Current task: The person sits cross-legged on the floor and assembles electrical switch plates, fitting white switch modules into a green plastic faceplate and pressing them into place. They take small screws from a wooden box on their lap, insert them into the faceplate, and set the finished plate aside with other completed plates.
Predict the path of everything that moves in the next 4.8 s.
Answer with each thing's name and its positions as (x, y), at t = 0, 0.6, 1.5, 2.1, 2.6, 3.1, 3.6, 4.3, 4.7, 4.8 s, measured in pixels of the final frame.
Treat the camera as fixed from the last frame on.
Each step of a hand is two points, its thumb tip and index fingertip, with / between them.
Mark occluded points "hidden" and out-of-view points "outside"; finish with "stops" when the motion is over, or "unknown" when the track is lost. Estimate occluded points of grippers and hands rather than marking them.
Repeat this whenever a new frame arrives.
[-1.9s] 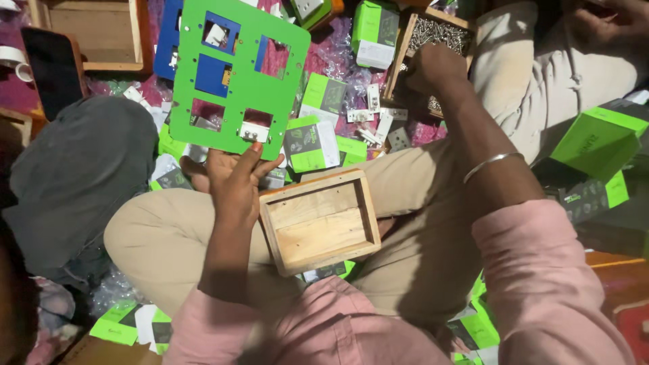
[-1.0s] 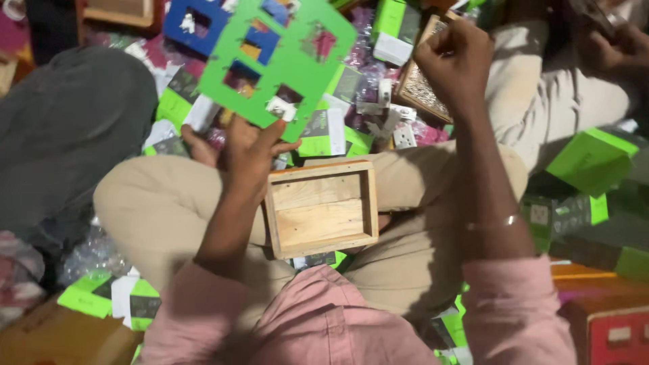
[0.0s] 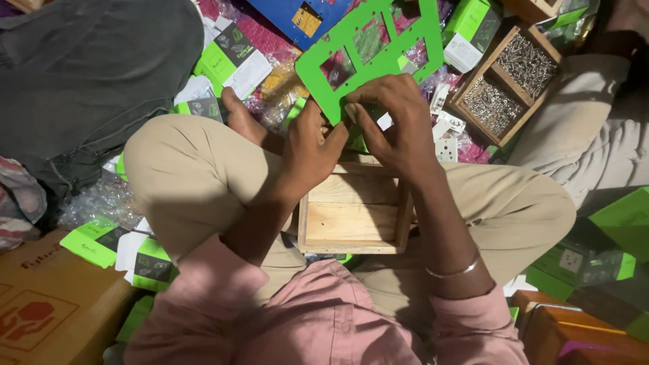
green plastic faceplate: (371, 53) (366, 53) (372, 55) (374, 47) (370, 46) (365, 48) (335, 51) stops
left hand: (343, 122)/(335, 105) (342, 123)/(332, 111) (342, 121)/(334, 105) (340, 125)/(333, 112) (342, 121)/(331, 117) (333, 126)/(327, 111) (297, 118)/(298, 87) (303, 119)/(297, 88) (312, 118)/(302, 88) (311, 113)/(301, 88)
right hand: (354, 108)/(354, 96) (349, 110)/(353, 95) (353, 113)/(356, 101) (350, 107)/(358, 102) (347, 107)/(356, 102) (345, 108)/(352, 102) (317, 110)/(324, 96) (317, 101)/(324, 91) (318, 103)/(324, 93) (317, 107)/(325, 97)

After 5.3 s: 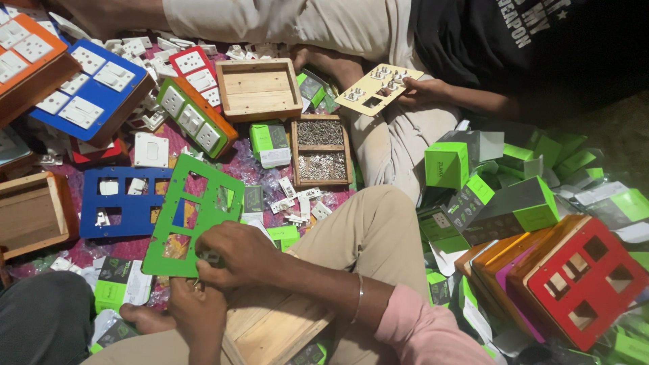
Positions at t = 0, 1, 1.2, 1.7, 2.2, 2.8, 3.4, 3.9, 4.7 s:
green plastic faceplate: (195, 218) (204, 212) (207, 210) (209, 208) (219, 198) (209, 198) (221, 190) (227, 190) (220, 189)
left hand: (208, 271)/(194, 261) (219, 263)/(205, 255) (223, 270)/(213, 258) (227, 267)/(214, 255) (236, 250)/(225, 244) (229, 254)/(220, 253) (236, 254)/(226, 255) stops
right hand: (202, 267)/(207, 252) (208, 257)/(213, 246) (212, 257)/(217, 245) (212, 251)/(216, 242) (220, 244)/(225, 236) (217, 248)/(220, 241) (228, 244)/(226, 237) (231, 241)/(226, 229) (227, 239)/(221, 218)

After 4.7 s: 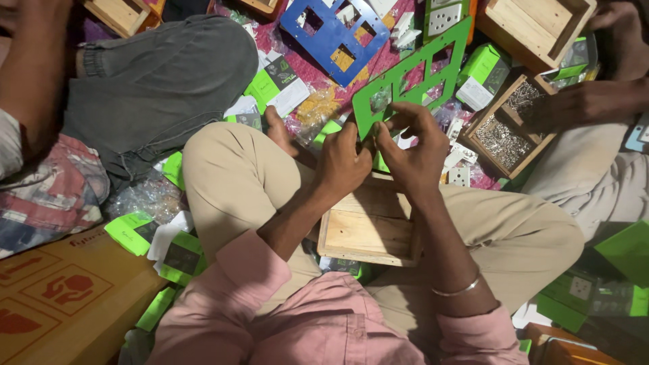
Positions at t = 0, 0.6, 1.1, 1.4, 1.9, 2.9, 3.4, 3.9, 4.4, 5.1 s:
right hand: (380, 126)/(394, 105) (376, 129)/(393, 103) (376, 127)/(395, 99) (376, 127)/(391, 101) (375, 125)/(393, 101) (377, 128)/(388, 102) (377, 125)/(390, 102) (376, 127)/(393, 99) (382, 132)/(400, 102) (388, 129)/(394, 122)

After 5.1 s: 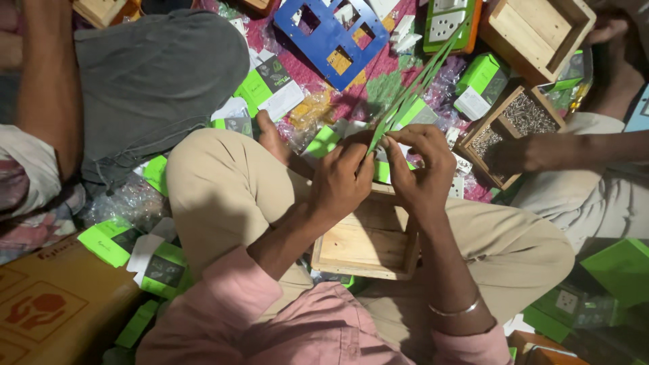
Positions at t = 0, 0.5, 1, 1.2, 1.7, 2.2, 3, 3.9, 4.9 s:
green plastic faceplate: (414, 89) (409, 92) (423, 98) (419, 98) (424, 103) (421, 106) (420, 102) (418, 104) (410, 102)
left hand: (371, 155)/(366, 154) (366, 149)/(364, 146) (366, 151)/(374, 128) (366, 151)/(373, 128) (367, 151)/(375, 126) (367, 153)/(374, 125) (367, 149)/(369, 140) (369, 149)/(371, 136) (373, 150)/(365, 147)

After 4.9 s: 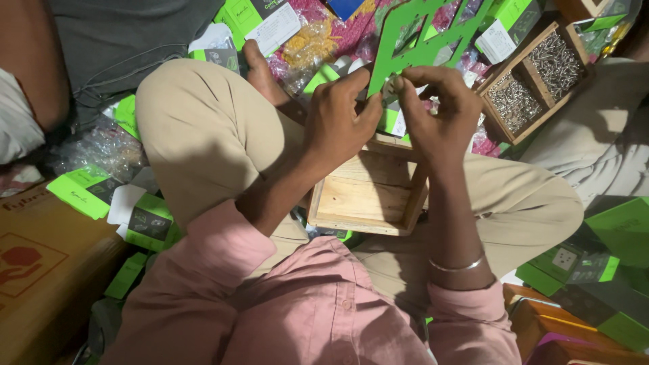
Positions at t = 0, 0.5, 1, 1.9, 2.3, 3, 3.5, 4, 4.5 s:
right hand: (400, 81)/(411, 72) (388, 81)/(396, 70) (401, 77)/(403, 73) (397, 83)/(398, 73) (391, 87)/(397, 73) (394, 82)/(402, 72) (390, 86)/(400, 68) (393, 81)/(402, 77) (392, 77)/(402, 74)

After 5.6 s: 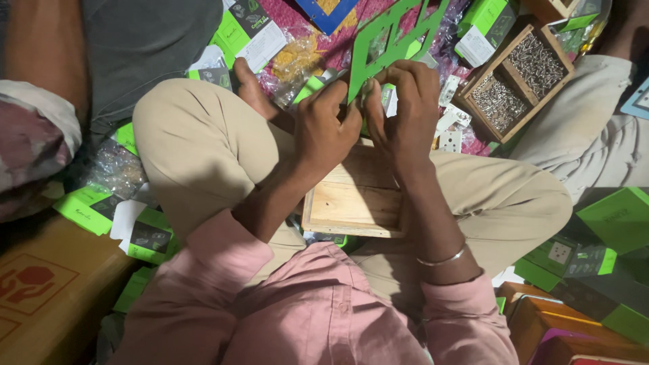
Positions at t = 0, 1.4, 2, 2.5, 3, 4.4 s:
green plastic faceplate: (399, 43) (406, 44) (415, 31) (419, 35) (506, 43) (402, 67)
left hand: (356, 100)/(346, 102) (359, 102)/(351, 103) (357, 102)/(349, 105) (361, 103)/(346, 111) (413, 119)/(392, 131) (359, 91)/(353, 68)
right hand: (372, 84)/(382, 78) (381, 86)/(397, 67) (375, 86)/(399, 60) (405, 58)/(441, 23) (456, 100)/(559, 36) (409, 80)/(424, 50)

